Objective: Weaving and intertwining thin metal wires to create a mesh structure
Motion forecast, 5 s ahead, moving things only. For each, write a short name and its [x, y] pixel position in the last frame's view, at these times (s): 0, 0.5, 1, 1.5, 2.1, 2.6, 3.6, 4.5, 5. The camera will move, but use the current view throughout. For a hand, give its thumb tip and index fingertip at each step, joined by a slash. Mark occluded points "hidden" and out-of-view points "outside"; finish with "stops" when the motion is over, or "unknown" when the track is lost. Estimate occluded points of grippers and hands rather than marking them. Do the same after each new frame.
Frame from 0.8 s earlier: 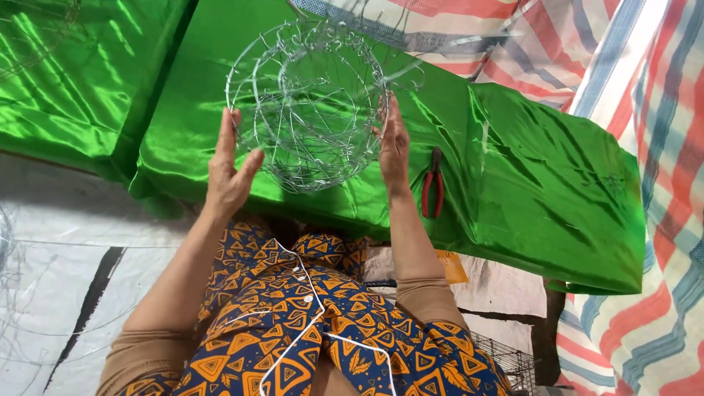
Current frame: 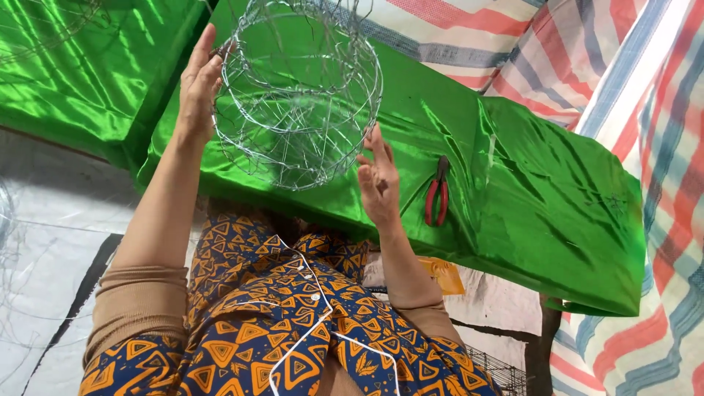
round silver wire mesh cage: [296, 90] [295, 96] [303, 98] [291, 105] [292, 104] [308, 93] stops
left hand: [222, 65]/[213, 28] [216, 50]/[223, 22] [234, 61]/[229, 28] [211, 91]/[197, 57] [228, 134]/[218, 100] [262, 139]/[254, 105] [300, 157]/[251, 102] [316, 129]/[266, 79] [304, 127]/[263, 83]
right hand: [361, 167]/[373, 128] [348, 177]/[365, 136] [354, 174]/[369, 144] [346, 177]/[363, 147] [348, 164]/[365, 136] [371, 136]/[383, 112] [372, 141]/[383, 117] [364, 145]/[376, 120] [352, 150]/[376, 122]

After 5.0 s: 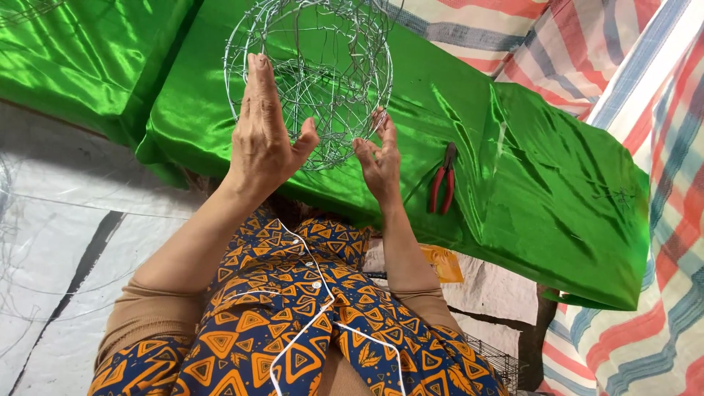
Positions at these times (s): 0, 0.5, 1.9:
left hand: [306, 117]/[264, 68] [319, 119]/[261, 65] [289, 110]/[251, 60]
right hand: [355, 141]/[380, 112] [347, 118]/[364, 92] [357, 109]/[366, 82]

